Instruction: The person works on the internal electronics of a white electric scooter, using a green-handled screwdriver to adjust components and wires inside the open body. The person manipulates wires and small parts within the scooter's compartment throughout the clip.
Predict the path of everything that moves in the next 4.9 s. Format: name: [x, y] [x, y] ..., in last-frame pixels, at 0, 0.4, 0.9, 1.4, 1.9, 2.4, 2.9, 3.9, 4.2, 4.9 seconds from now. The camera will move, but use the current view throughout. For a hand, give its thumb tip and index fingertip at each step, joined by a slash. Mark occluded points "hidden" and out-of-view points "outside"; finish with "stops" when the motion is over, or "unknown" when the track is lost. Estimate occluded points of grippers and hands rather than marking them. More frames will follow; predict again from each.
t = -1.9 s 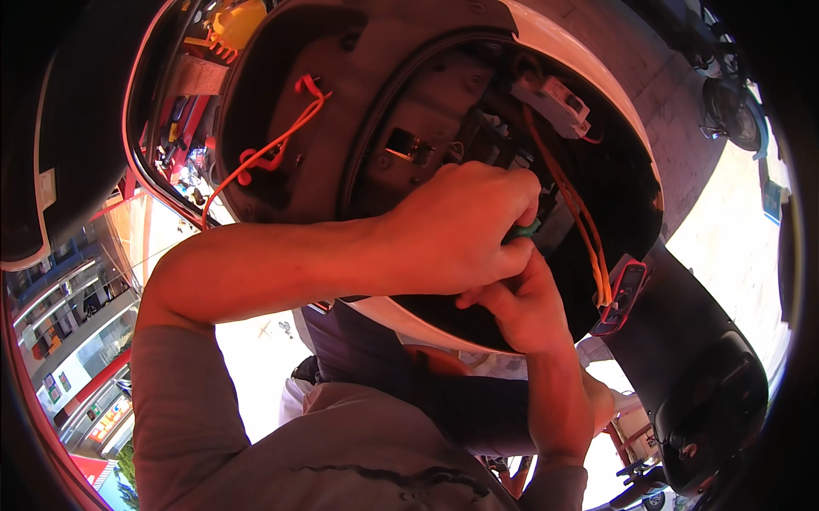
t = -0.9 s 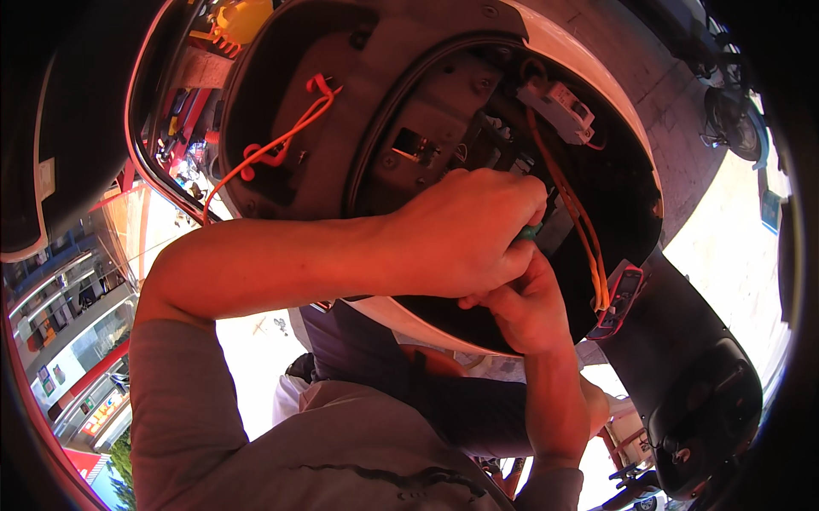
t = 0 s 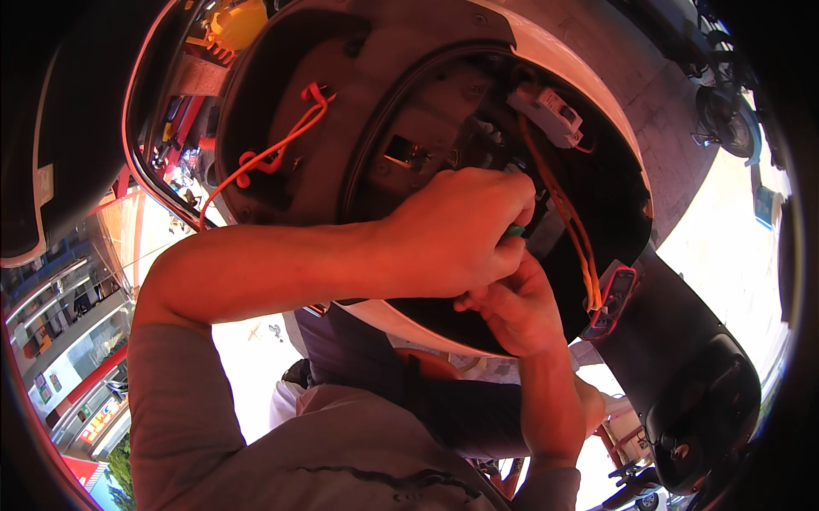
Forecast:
green-handled screwdriver: [513, 233] [475, 171] [535, 127] [514, 172] [495, 151] [515, 183] [517, 219] [524, 257] [520, 258] [520, 271]
small white wire connector: hidden hidden hidden hidden hidden hidden [476, 215] [440, 259] [441, 265] [452, 270]
left hand: [506, 242]/[505, 220] [452, 103]/[451, 96] [443, 116]/[446, 120] [426, 164]/[425, 158] [430, 174]/[422, 172] [436, 180]/[430, 174] [456, 253]/[463, 244] [428, 266]/[436, 250] [428, 272]/[435, 257] [436, 272]/[438, 262]
right hand: [468, 289]/[468, 248] [427, 232]/[434, 202] [463, 169]/[494, 141] [463, 217]/[483, 194] [450, 193]/[472, 163] [478, 223]/[495, 197] [482, 249]/[496, 214] [477, 279]/[497, 244] [468, 275]/[492, 245] [462, 280]/[491, 253]

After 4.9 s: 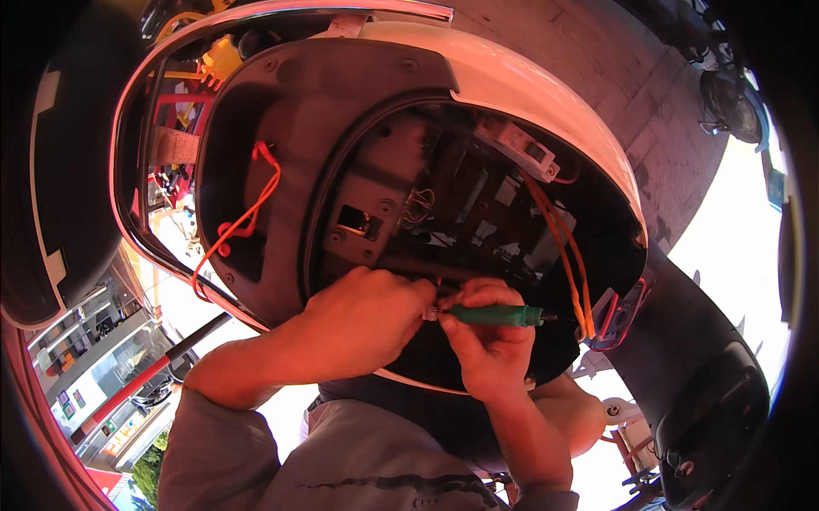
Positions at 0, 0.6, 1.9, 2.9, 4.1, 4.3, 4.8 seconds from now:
green-handled screwdriver: [495, 316] [496, 322] [496, 334] [485, 355] stops
right hand: [437, 325]/[463, 300] [441, 324]/[463, 306] [443, 328]/[464, 313] [433, 335]/[448, 326] [433, 334]/[452, 331] [435, 336]/[450, 329] [433, 338]/[446, 327]

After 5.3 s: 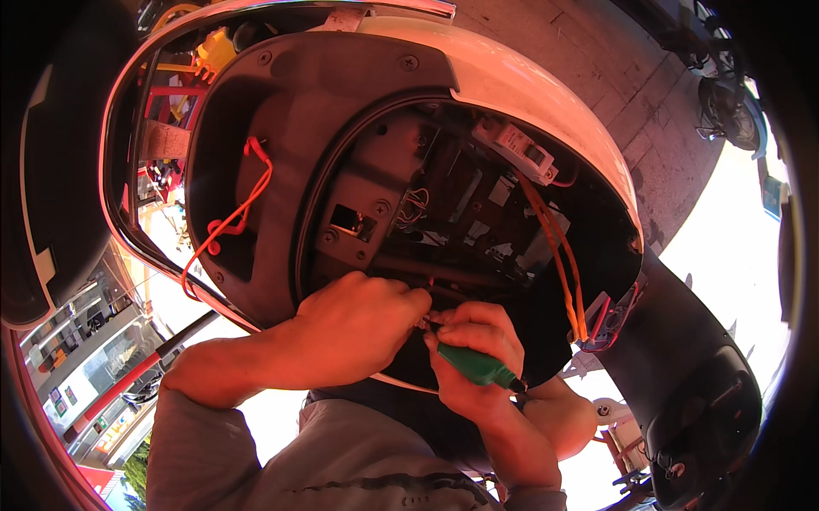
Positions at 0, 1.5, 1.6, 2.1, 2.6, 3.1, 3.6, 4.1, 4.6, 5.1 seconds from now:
green-handled screwdriver: [475, 364] [481, 354] [481, 354] [487, 345] [485, 341] [478, 357] [484, 353] stops

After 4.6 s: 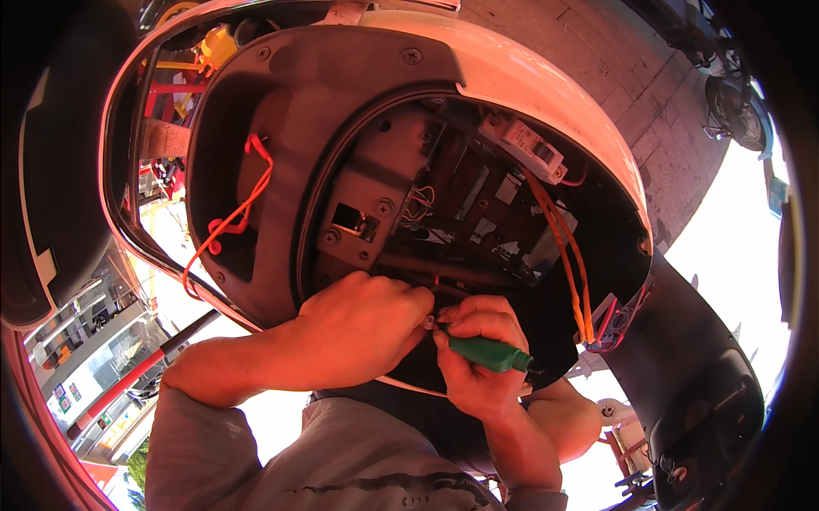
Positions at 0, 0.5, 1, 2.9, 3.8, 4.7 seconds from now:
green-handled screwdriver: [488, 353] [488, 350] [486, 355] [485, 350] [471, 361] [476, 356]

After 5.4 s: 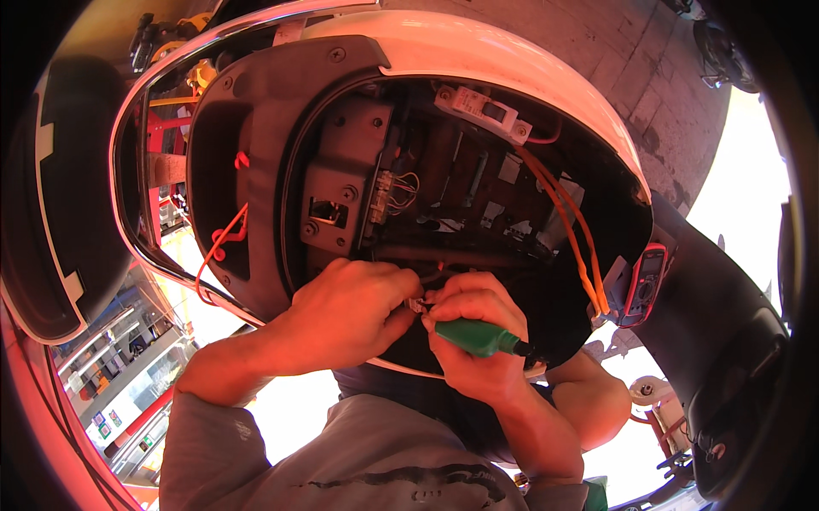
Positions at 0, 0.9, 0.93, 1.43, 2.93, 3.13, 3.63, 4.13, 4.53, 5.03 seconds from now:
green-handled screwdriver: [475, 337] [467, 345] [467, 345] [465, 342] [464, 315] [465, 316] [470, 320] [466, 323] [464, 326] [465, 316]
right hand: [427, 322]/[436, 313] [424, 325]/[427, 317] [424, 325]/[429, 317] [427, 328]/[428, 315] [431, 317]/[435, 294] [433, 320]/[436, 298] [432, 321]/[438, 304] [433, 322]/[436, 305] [431, 319]/[435, 306] [432, 316]/[435, 299]

